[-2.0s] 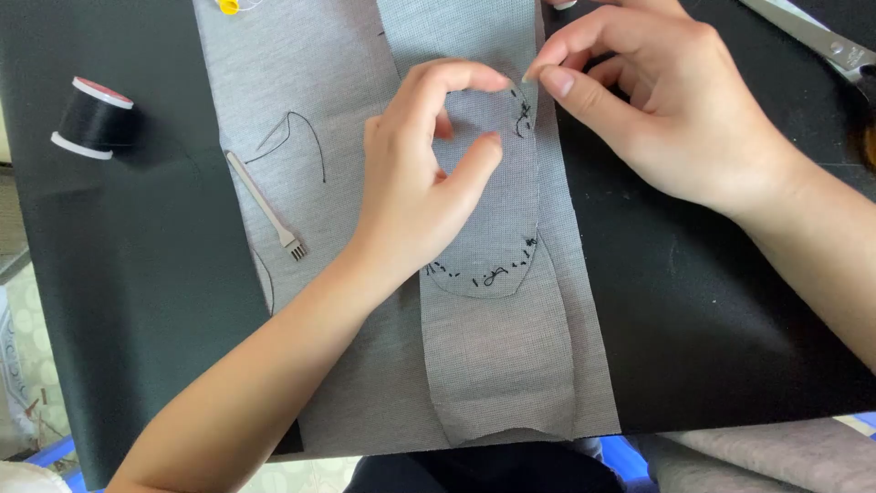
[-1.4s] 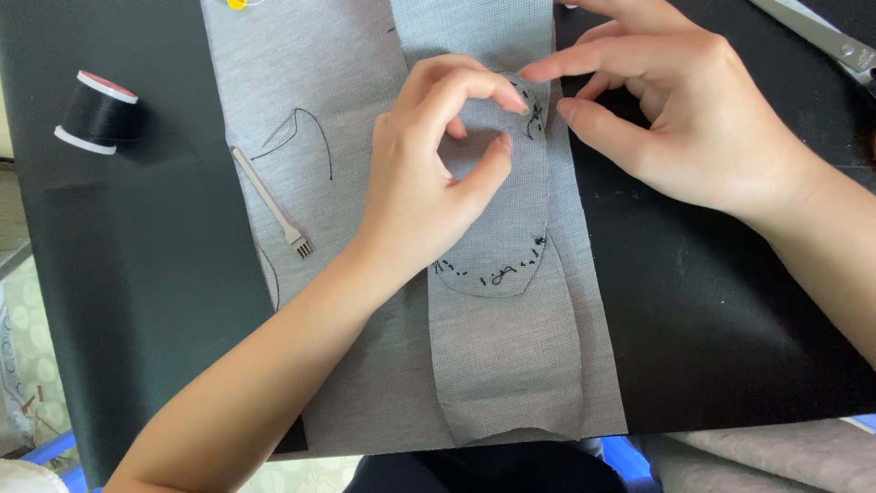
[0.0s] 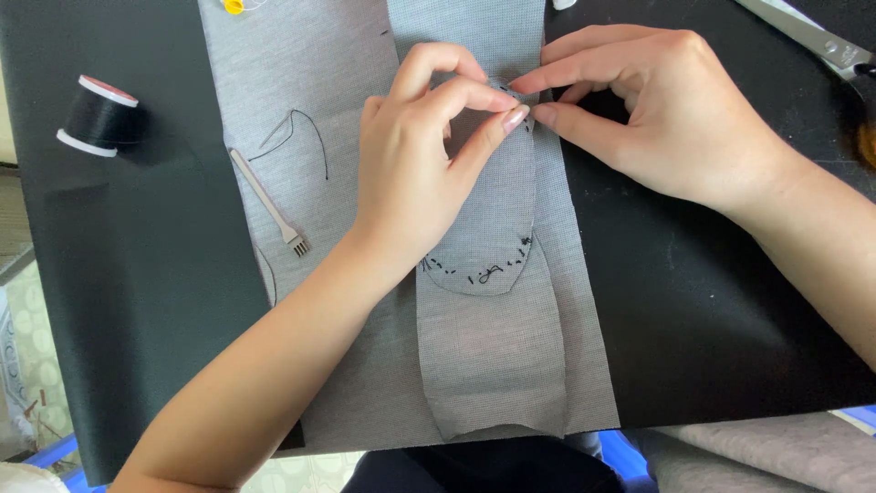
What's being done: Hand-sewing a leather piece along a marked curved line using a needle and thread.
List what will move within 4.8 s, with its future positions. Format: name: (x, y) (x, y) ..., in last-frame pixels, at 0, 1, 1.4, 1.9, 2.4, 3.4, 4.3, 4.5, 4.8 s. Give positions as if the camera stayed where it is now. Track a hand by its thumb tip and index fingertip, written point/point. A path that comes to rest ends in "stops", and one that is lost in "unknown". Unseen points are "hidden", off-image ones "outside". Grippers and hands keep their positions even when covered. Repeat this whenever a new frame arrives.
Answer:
black stitching thread ends: (528, 108) (517, 117) (517, 116) (514, 118) (516, 112) (512, 119) (512, 115) (512, 112) (509, 103)
left hand: (517, 113)/(513, 115) (503, 111)/(501, 119) (503, 112)/(507, 116) (501, 114)/(501, 119) (503, 115)/(497, 122) (504, 106)/(488, 131) (508, 103)/(487, 138) (506, 101)/(484, 137) (494, 103)/(491, 119)
right hand: (536, 113)/(514, 92) (526, 139)/(516, 106) (526, 136)/(512, 107) (524, 126)/(523, 111) (528, 116)/(530, 113) (520, 130)/(516, 118) (512, 128)/(512, 115) (515, 125)/(509, 112) (525, 116)/(517, 107)

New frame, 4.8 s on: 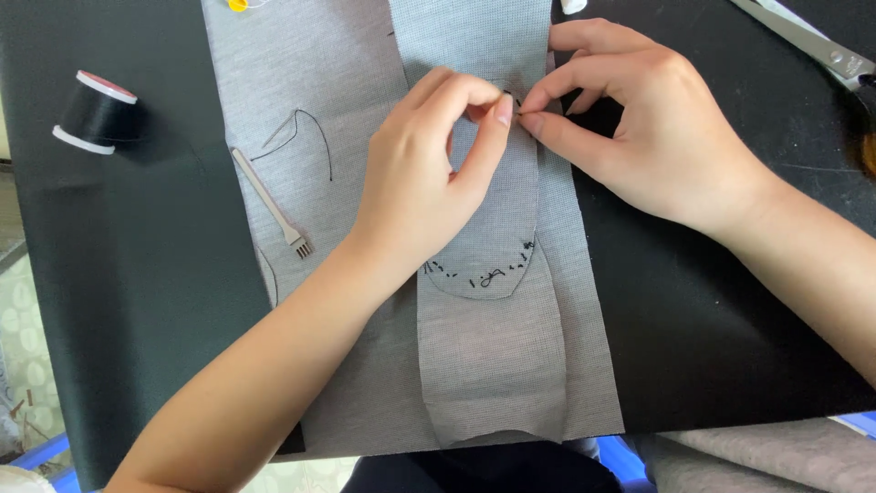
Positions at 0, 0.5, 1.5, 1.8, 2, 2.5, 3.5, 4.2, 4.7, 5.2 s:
left hand: (502, 108)/(499, 124) (520, 119)/(527, 104) (513, 110)/(498, 127) (513, 117)/(498, 134) (513, 117)/(501, 135) (512, 116)/(498, 136) (504, 119)/(495, 133) (502, 113)/(492, 133) (502, 115)/(492, 135) (489, 142)/(499, 131)
right hand: (532, 121)/(524, 112) (540, 117)/(530, 111) (544, 119)/(526, 104) (540, 133)/(532, 113) (539, 129)/(534, 115) (537, 122)/(544, 116) (538, 134)/(526, 115) (538, 117)/(540, 115) stops

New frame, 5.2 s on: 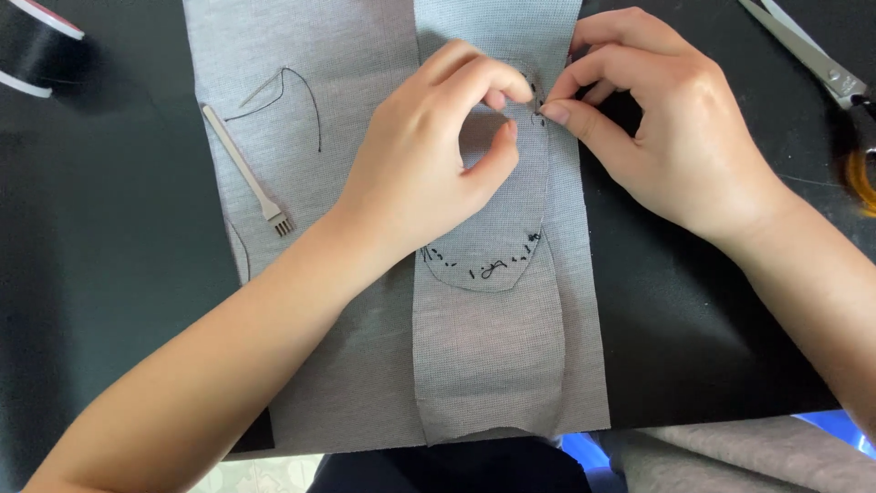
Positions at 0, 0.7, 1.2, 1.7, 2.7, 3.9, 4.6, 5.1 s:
left hand: (501, 125)/(517, 113) (523, 106)/(511, 122) (521, 102)/(505, 123) (536, 129)/(529, 114) (521, 103)/(506, 122) (521, 98)/(520, 112) (522, 123)/(523, 109) (528, 115)/(517, 122)

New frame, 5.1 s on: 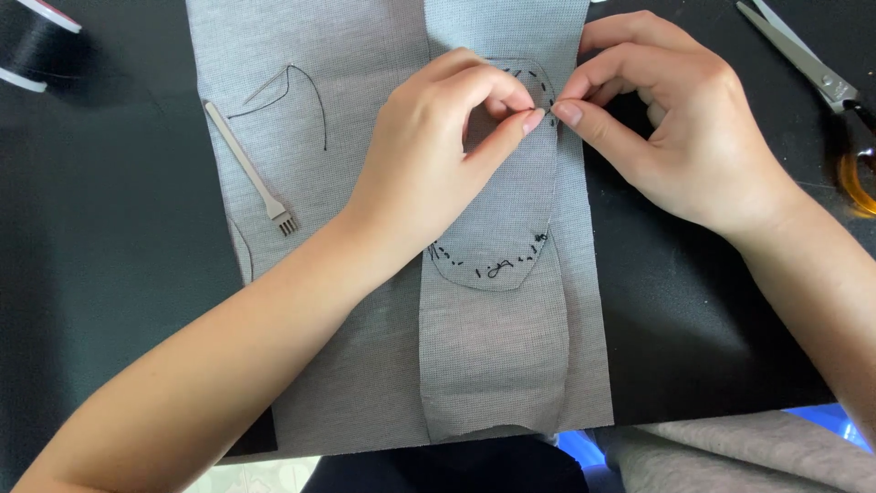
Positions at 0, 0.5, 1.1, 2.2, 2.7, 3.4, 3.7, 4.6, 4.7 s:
left hand: (535, 114)/(525, 121) (542, 109)/(534, 113) (540, 100)/(549, 106) (536, 108)/(535, 120) (537, 104)/(538, 118) (534, 104)/(539, 112) (534, 102)/(539, 113) (550, 110)/(549, 116) (546, 104)/(549, 110)

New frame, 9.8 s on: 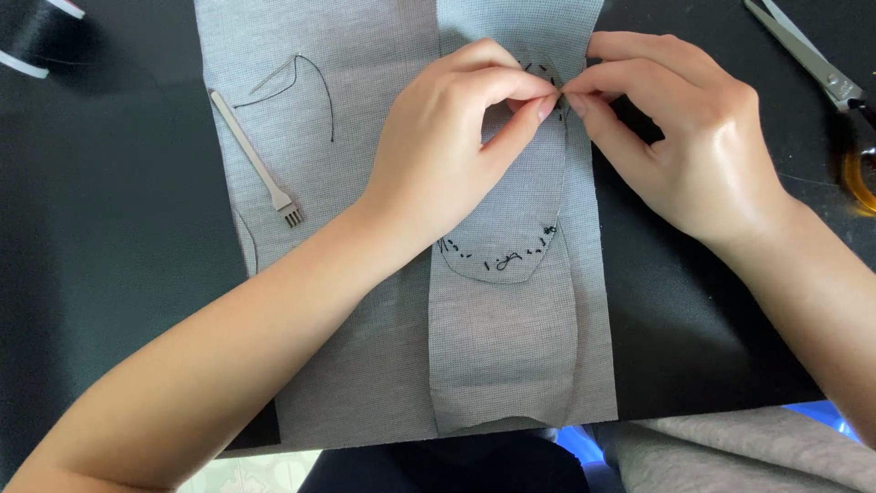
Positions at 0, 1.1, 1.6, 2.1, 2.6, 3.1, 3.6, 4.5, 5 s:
left hand: (547, 98)/(556, 108) (546, 102)/(556, 105) (545, 101)/(553, 101) (546, 99)/(555, 105) (546, 97)/(552, 105) (544, 99)/(556, 106) (544, 110)/(557, 109) (540, 108)/(557, 104) (534, 101)/(541, 98)
right hand: (579, 91)/(580, 86) (574, 105)/(578, 102) (578, 89)/(580, 78) (563, 104)/(572, 85) (563, 101)/(568, 87) (569, 96)/(565, 90) (570, 100)/(575, 96) stops

